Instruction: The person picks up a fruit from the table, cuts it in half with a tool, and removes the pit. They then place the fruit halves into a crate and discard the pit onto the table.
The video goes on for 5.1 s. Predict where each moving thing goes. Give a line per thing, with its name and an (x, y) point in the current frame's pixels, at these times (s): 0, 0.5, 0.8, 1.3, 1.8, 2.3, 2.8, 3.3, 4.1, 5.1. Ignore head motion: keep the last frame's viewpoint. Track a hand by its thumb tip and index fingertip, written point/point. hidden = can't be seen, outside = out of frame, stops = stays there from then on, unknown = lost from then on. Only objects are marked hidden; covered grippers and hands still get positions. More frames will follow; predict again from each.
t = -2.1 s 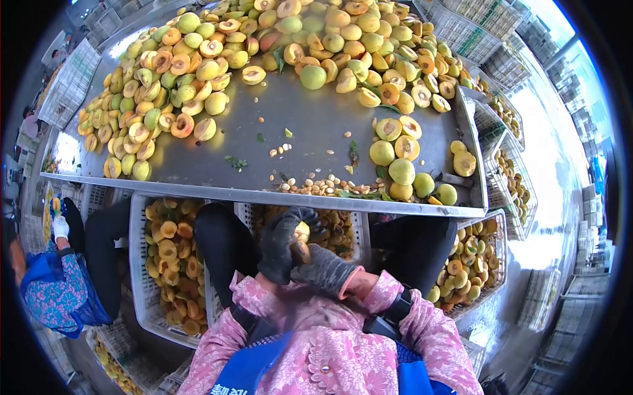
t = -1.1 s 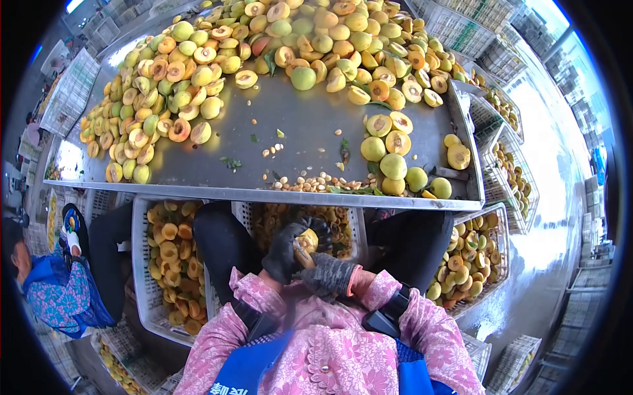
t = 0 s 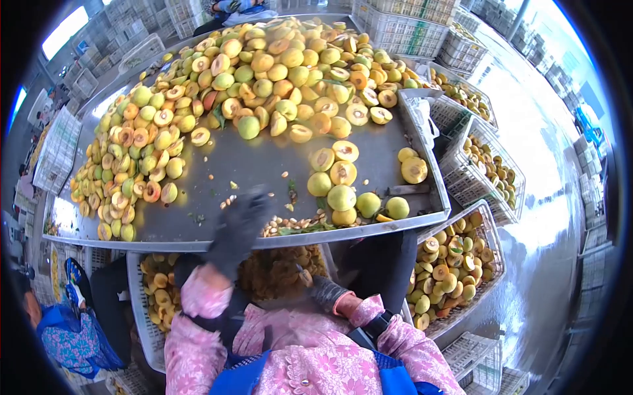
wooden-handled pitting tool: (305, 276) (319, 271) (316, 262) (298, 261) (291, 265) (283, 272) (280, 276) (272, 277) (266, 279) (264, 275)
green-yellow peach half: (341, 197) (324, 194) (275, 230) (277, 253) (275, 260) (274, 263) (272, 265) (264, 267) (260, 268) (257, 265)
left hand: (264, 209)/(266, 192) (331, 187)/(336, 176) (292, 228)/(294, 206) (272, 245)/(284, 228) (264, 246)/(278, 233) (267, 255)/(277, 245) (263, 250)/(270, 249) (254, 259)/(260, 252) (254, 266)/(251, 252) (249, 259)/(249, 250)
right hand: (305, 287)/(305, 287) (315, 288)/(311, 279) (311, 282)/(308, 272) (292, 282)/(293, 263) (280, 283)/(280, 269) (282, 291)/(281, 282) (275, 297)/(279, 283) (277, 294)/(281, 284) (262, 299)/(266, 285) (264, 303)/(265, 294)

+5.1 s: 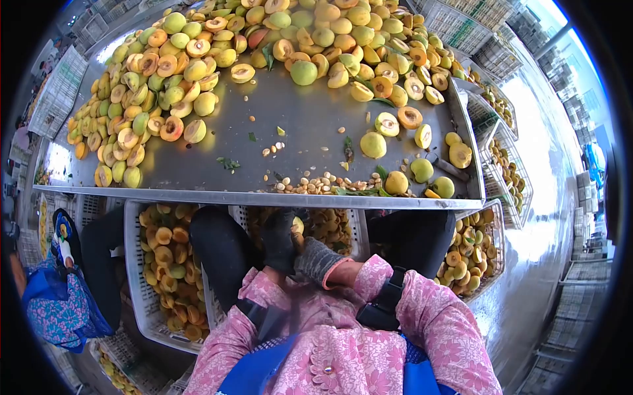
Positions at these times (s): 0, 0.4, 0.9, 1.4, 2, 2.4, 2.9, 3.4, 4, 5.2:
wooden-handled pitting tool: (298, 238) (298, 239) (306, 247) (310, 244) (310, 254) (306, 252) (299, 250) (298, 249) (298, 248) hidden
left hand: (291, 219)/(292, 209) (294, 214)/(294, 216) (301, 220)/(305, 216) (306, 222)/(312, 214) (306, 228)/(303, 221) (301, 226)/(301, 220) (295, 227)/(299, 221) (294, 225)/(297, 218) (294, 224)/(300, 220) (287, 225)/(286, 224)
right hand: (296, 270)/(296, 260) (295, 267)/(295, 263) (301, 266)/(298, 264) (311, 274)/(302, 268) (305, 271)/(306, 269) (296, 268)/(298, 263) (295, 275)/(294, 268) (297, 279)/(296, 274) (304, 281)/(298, 277) (293, 274)/(295, 266)

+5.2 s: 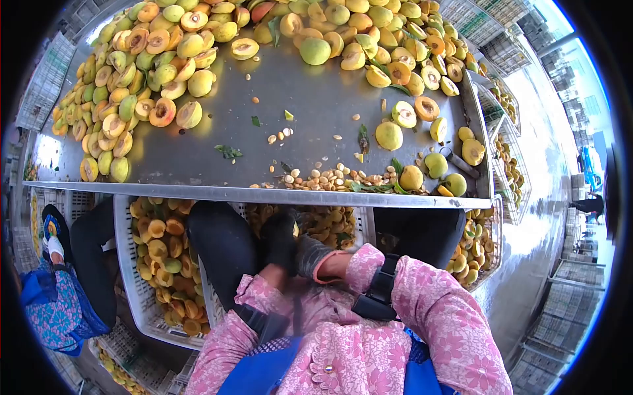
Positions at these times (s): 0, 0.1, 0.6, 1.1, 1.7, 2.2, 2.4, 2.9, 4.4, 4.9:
left hand: (291, 218)/(290, 216) (288, 217)/(284, 217) (290, 216)/(284, 210) (308, 235)/(307, 216) (306, 227)/(306, 211) (301, 224)/(302, 210) (302, 223)/(305, 211) (307, 224)/(314, 214) (299, 222)/(308, 212) (291, 219)/(295, 207)
right hand: (298, 270)/(300, 261) (296, 268)/(299, 257) (291, 257)/(299, 248) (306, 256)/(307, 255) (298, 259)/(304, 251) (305, 275)/(301, 267) (310, 275)/(307, 272) (308, 274)/(306, 269) (308, 274)/(305, 269) (291, 269)/(289, 264)

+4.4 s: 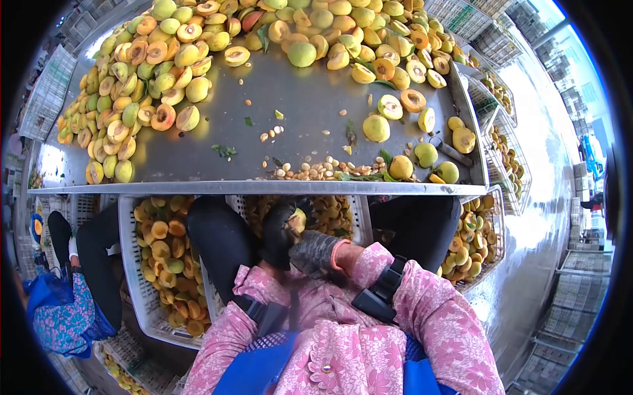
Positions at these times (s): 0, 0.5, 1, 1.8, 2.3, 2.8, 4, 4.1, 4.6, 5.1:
wooden-handled pitting tool: (294, 233) (288, 231) (294, 224) (323, 226) (348, 224) (361, 229) (373, 214) (373, 215) (362, 220) (351, 221)
green-yellow peach half: (298, 220) (293, 217) (288, 216) (302, 229) (218, 250) hidden hidden hidden hidden hidden
pale yellow peach half: (390, 108) (390, 108) (390, 108) (390, 108) (390, 108) (390, 108) (348, 197) (356, 204) (355, 218) (348, 217)
left hand: (291, 213)/(301, 204) (285, 212)/(288, 201) (294, 212)/(290, 200) (307, 218)/(315, 207) (212, 240)/(211, 227) (364, 94)/(362, 81) (356, 185)/(367, 169) (375, 211)/(375, 176) (362, 205)/(372, 185) (336, 196)/(357, 183)
right hand: (304, 266)/(301, 261) (286, 260)/(284, 256) (294, 248)/(299, 239) (319, 245)/(314, 243) (344, 245)/(343, 241) (363, 253)/(352, 240) (367, 237)/(361, 226) (368, 239)/(362, 228) (354, 242)/(354, 228) (335, 250)/(329, 229)

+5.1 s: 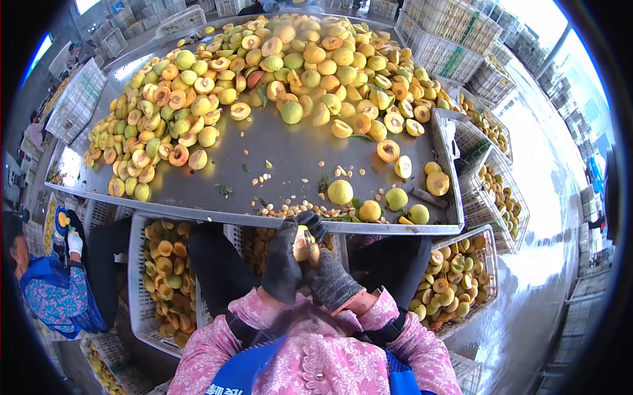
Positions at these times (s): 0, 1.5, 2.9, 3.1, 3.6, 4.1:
wooden-handled pitting tool: (314, 252) (295, 262) (307, 266) (313, 268) (321, 270) (336, 261)
pale yellow peach half: (302, 244) (290, 249) (239, 259) hidden hidden hidden
orange-fleshed peach half: (339, 192) (339, 192) (339, 192) (339, 192) (348, 188) (308, 208)
left hand: (289, 226)/(310, 218) (293, 245)/(298, 236) (243, 249)/(248, 238) (163, 250)/(159, 245) (353, 195)/(350, 177) (323, 206)/(330, 187)
right hand: (299, 274)/(295, 257) (291, 281)/(292, 264) (305, 288)/(297, 284) (301, 290)/(304, 282) (318, 282)/(320, 273) (332, 280)/(329, 267)

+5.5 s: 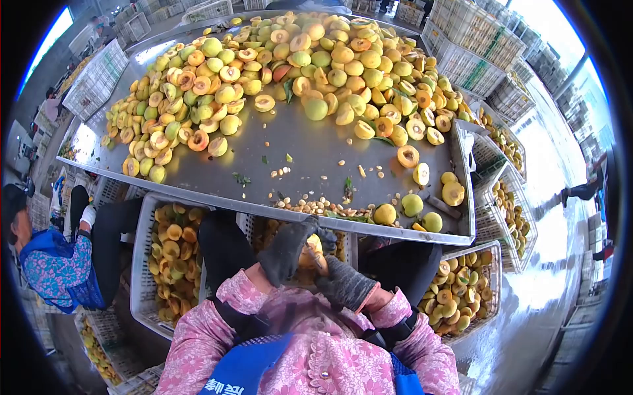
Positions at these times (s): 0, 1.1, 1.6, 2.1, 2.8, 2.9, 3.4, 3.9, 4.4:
wooden-handled pitting tool: (318, 262) (319, 274) (320, 268) (325, 262) (334, 250) (331, 249) (329, 250) (327, 247) (321, 248)
orange-fleshed peach half: (311, 249) (295, 246) hidden hidden hidden hidden hidden hidden hidden
orange-yellow peach half: (385, 214) (385, 214) (385, 214) (393, 210) (316, 223) (316, 228) (313, 234) stops
left hand: (318, 247)/(323, 228) (304, 239)/(304, 231) (214, 211)/(211, 202) (402, 215)/(392, 202) (326, 216)/(332, 197) (325, 220)/(332, 201) (314, 220)/(327, 208) (313, 223)/(323, 211) (300, 211)/(322, 206)
right hand: (315, 281)/(309, 269) (320, 287)/(311, 282) (318, 285)/(325, 277) (320, 281)/(324, 273) (328, 271)/(331, 265) (324, 269)/(328, 262) (321, 268)/(322, 257) (320, 268)/(321, 249) (311, 271)/(316, 251)

